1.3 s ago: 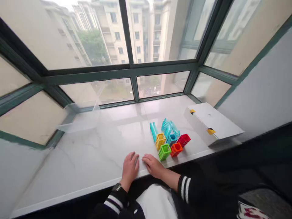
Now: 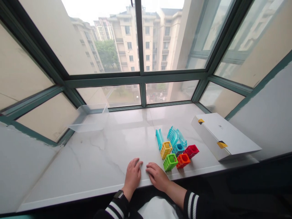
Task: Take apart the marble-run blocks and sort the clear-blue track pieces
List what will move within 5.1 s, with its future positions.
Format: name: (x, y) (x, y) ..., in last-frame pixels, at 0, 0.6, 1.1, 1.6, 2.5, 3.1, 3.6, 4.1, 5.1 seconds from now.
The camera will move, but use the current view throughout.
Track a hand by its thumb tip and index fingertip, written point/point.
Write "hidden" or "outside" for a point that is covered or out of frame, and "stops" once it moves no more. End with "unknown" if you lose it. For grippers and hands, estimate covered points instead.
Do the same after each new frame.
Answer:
green cube block: hidden hidden hidden hidden (143, 165) (142, 160) (143, 153) (143, 149) (143, 149)
green cube block: (171, 162) (171, 162) (171, 162) (169, 164) (149, 164) (151, 168) (146, 162) (148, 161) (152, 168)
left hand: (137, 167)/(142, 163) (138, 168)/(143, 162) (138, 168)/(143, 163) (138, 168)/(143, 163) (140, 169)/(141, 160) (140, 164)/(140, 156) (135, 163)/(134, 155) (132, 168)/(133, 156) (131, 163)/(135, 154)
right hand: (151, 175)/(145, 172) (153, 175)/(145, 175) (173, 163)/(171, 161) (176, 164)/(167, 156) (150, 170)/(148, 161) (150, 170)/(146, 158) (146, 165)/(144, 152) (148, 161)/(146, 147) (151, 170)/(149, 160)

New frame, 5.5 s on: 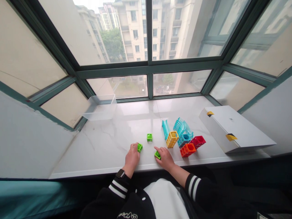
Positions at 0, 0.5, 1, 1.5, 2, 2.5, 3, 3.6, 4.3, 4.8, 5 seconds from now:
green cube block: (139, 147) (135, 143) (134, 140) stops
orange cube block: (188, 150) (188, 150) (188, 150) (187, 150) (187, 153) (167, 153) (160, 151) (164, 157) (156, 144) (155, 138) (155, 139)
orange cube block: hidden hidden hidden hidden hidden (160, 156) (144, 146) (149, 146) (145, 145) stops
left hand: (136, 152)/(138, 144) (138, 151)/(136, 144) (138, 147)/(133, 139) (138, 149)/(135, 141) (140, 149)/(139, 142) (163, 162)/(162, 149) (146, 147)/(144, 140) (146, 149)/(146, 140) (126, 146)/(124, 140) (130, 145)/(128, 139) (130, 144)/(128, 137)
right hand: (157, 157)/(154, 148) (157, 153)/(155, 145) (158, 155)/(156, 144) (189, 147)/(187, 140) (191, 156)/(186, 147) (168, 160)/(167, 150) (158, 154)/(157, 147) (162, 161)/(160, 153) (157, 148)/(154, 140) (157, 141)/(155, 135) (155, 142)/(152, 134)

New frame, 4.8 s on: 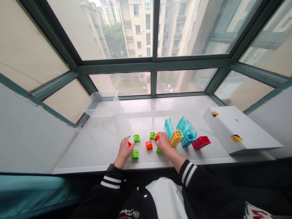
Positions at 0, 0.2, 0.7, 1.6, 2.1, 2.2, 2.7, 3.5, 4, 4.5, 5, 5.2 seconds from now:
yellow cube block: (176, 138) (176, 138) (175, 142) (166, 150) (169, 151) (168, 151) (166, 151) (165, 151) (157, 148) (154, 142) (153, 143) (153, 144)
yellow cube block: hidden hidden hidden (159, 150) (162, 150) (162, 150) (159, 150) (159, 150) (150, 148) (143, 139) stops
yellow cube block: hidden hidden hidden (150, 147) (150, 138) (150, 139) (149, 140) (149, 134) stops
left hand: (133, 143)/(130, 136) (133, 142)/(131, 135) (148, 145)/(148, 138) (146, 147)/(144, 140) (145, 137)/(144, 132) (144, 138)/(144, 133) (147, 144)/(144, 145) (144, 146)/(144, 138) (150, 153)/(150, 143) (141, 141)/(144, 134) (143, 144)/(141, 137) (143, 144)/(141, 137)
right hand: (159, 140)/(158, 134) (159, 140)/(156, 132) (178, 143)/(174, 136) (165, 155)/(162, 148) (167, 156)/(166, 148) (167, 156)/(165, 148) (164, 157)/(163, 148) (163, 156)/(162, 148) (154, 153)/(153, 145) (155, 146)/(153, 139) (154, 146)/(153, 137) (153, 149)/(153, 139)

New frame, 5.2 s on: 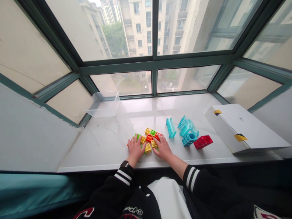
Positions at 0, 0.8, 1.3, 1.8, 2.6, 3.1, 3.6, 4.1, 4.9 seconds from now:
yellow cube block: (143, 139) (142, 145) hidden hidden (141, 147) stops
blue cube block: (189, 139) (189, 139) (189, 139) (189, 139) (174, 146) (164, 143) (162, 143) stops
blue cube block: hidden hidden hidden hidden hidden (153, 143) (145, 139) stops
blue cube block: hidden hidden hidden hidden hidden hidden hidden (134, 138) (139, 135)
red cube block: (203, 142) (203, 142) (203, 142) (203, 142) (203, 142) (203, 142) (203, 142) (203, 142) (174, 145)
left hand: (144, 143)/(142, 136) (144, 145)/(142, 148) (145, 147)/(145, 149) (144, 146)/(145, 140) (162, 152)/(160, 141) (151, 146)/(150, 138) (144, 140)/(142, 132) (137, 136)/(136, 134) (155, 147)/(155, 138)
right hand: (154, 148)/(154, 138) (153, 147)/(153, 141) (153, 146)/(153, 140) (154, 146)/(154, 139) (176, 142)/(173, 140) (163, 146)/(163, 140) (162, 144)/(163, 138) (174, 140)/(172, 136) (175, 145)/(177, 139)

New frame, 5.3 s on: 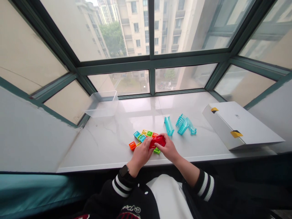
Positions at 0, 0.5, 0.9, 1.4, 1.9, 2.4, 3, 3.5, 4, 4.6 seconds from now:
green cube block: (157, 151) (157, 151) (157, 151) (156, 150) (155, 149) (155, 148) (145, 149) (138, 151) (135, 149) (132, 146)
green cube block: (143, 152) (143, 152) (143, 152) (143, 152) (142, 152) (141, 152) (131, 154) (126, 150) (120, 146) (120, 146)
orange cube block: (133, 146) (133, 146) (133, 146) (133, 146) (133, 146) hidden hidden (115, 145) (113, 139) (113, 139)
yellow cube block: (145, 132) (145, 132) (145, 132) (145, 132) (145, 132) (145, 132) (133, 133) (130, 133) (128, 128) (128, 128)
yellow cube block: (148, 148) (148, 148) (148, 148) (148, 148) (148, 148) (148, 148) (136, 148) hidden hidden hidden
blue cube block: (159, 142) (159, 142) (159, 142) (159, 142) (159, 142) hidden hidden (142, 145) (140, 142) (137, 141)
blue cube block: (142, 138) (142, 138) (142, 138) (142, 138) (142, 138) (142, 138) (133, 139) (128, 139) (125, 133) (125, 133)
blue cube block: (137, 134) (137, 134) (137, 134) (137, 134) (137, 134) (137, 134) (125, 135) (122, 134) (121, 129) (121, 129)
red cube block: (158, 141) (157, 137) (153, 137) (153, 138) (151, 138) (151, 138) (140, 136) (136, 136) (133, 132) (133, 132)
red cube block: hidden (134, 138) (135, 138) (136, 142) (136, 139) (131, 141) (125, 144) (120, 143) (118, 137) (118, 137)
red cube block: hidden hidden hidden (136, 146) (154, 155) (149, 154) (140, 156) (133, 157) (130, 154) (126, 151)
left hand: (153, 147)/(153, 138) (136, 139)/(132, 133) (135, 141)/(133, 133) (140, 143)/(139, 140) (158, 157)/(160, 151) (140, 142)/(139, 136) (127, 143)/(126, 138) (130, 146)/(132, 143) (138, 148)/(142, 147) (161, 138)/(159, 133)
right hand: (156, 143)/(159, 137) (156, 141)/(155, 130) (155, 142)/(154, 132) (157, 145)/(156, 135) (158, 147)/(158, 137) (153, 155)/(153, 139) (144, 157)/(144, 140) (145, 156)/(142, 145) (180, 142)/(177, 139) (169, 136)/(173, 129)

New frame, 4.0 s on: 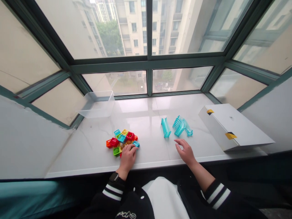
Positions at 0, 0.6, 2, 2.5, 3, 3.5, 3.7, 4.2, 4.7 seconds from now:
straight clear-blue track piece: (166, 128) (166, 128) (152, 141) (152, 140) (152, 142) (150, 145) (150, 145) (151, 146) (153, 143)
curved clear-blue track pieces: (180, 126) (180, 126) (179, 126) (177, 127) (163, 134) (158, 141) (157, 141) (158, 139) (163, 140)
left hand: (134, 150)/(139, 149) (158, 140)/(156, 134) (156, 140)/(146, 130) (154, 142)/(146, 129) (149, 142)/(143, 130) (148, 139)/(139, 129) (148, 139)/(140, 129) (152, 138)/(151, 133) (152, 139)/(153, 138)
right hand: (176, 144)/(174, 141) (166, 137)/(170, 131) (181, 117)/(185, 116) (174, 123)/(177, 120) (161, 133)/(162, 129) (156, 139)/(158, 137) (155, 137)/(157, 137) (158, 135)/(160, 134) (160, 136)/(162, 135)

